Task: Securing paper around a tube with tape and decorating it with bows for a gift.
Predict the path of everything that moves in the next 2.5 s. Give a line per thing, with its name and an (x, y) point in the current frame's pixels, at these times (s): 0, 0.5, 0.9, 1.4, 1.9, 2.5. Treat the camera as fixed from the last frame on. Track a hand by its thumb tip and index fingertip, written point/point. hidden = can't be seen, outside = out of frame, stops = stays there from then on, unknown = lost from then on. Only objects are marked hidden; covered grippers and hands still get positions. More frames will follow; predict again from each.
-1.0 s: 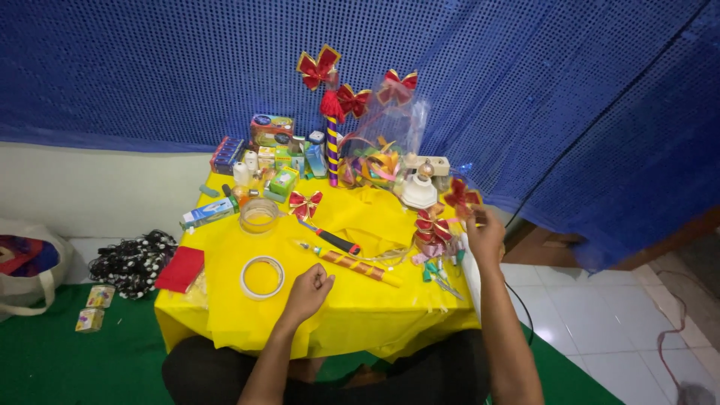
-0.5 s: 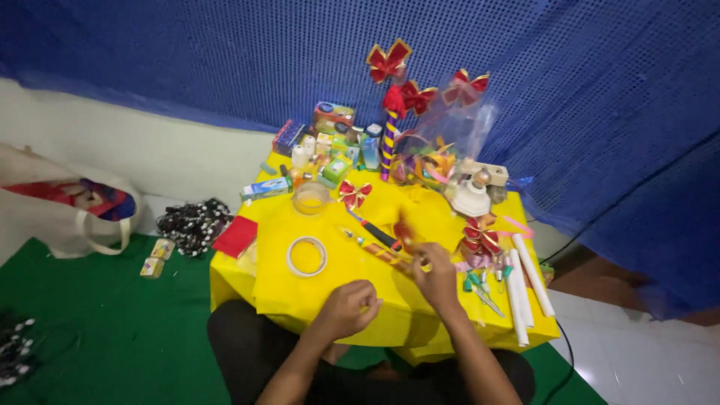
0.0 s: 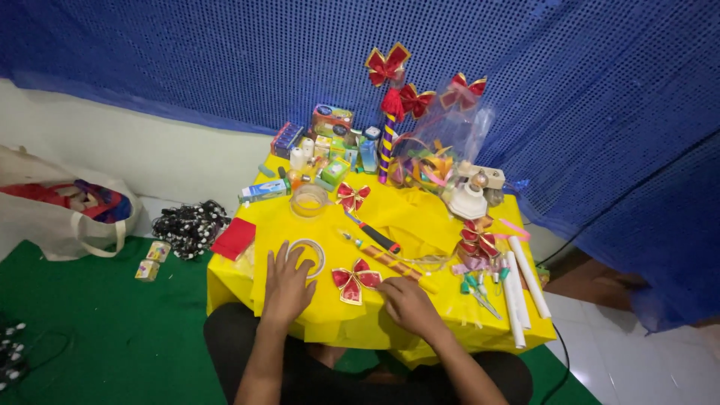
white tape roll: (305, 259) (294, 239) stops
yellowish clear tape roll: (309, 199) (309, 199) (309, 199) (324, 199) (400, 295) (406, 289)
left hand: (312, 283)/(310, 266) (299, 259)/(296, 253) (314, 233)/(311, 219) (326, 216)/(329, 209) (379, 302)/(389, 293) (397, 305)/(394, 280)
right hand: (389, 303)/(380, 287) (392, 302)/(390, 295) (392, 303)/(389, 296) (398, 298)/(394, 284) (411, 313)/(410, 294) (404, 314)/(413, 301)

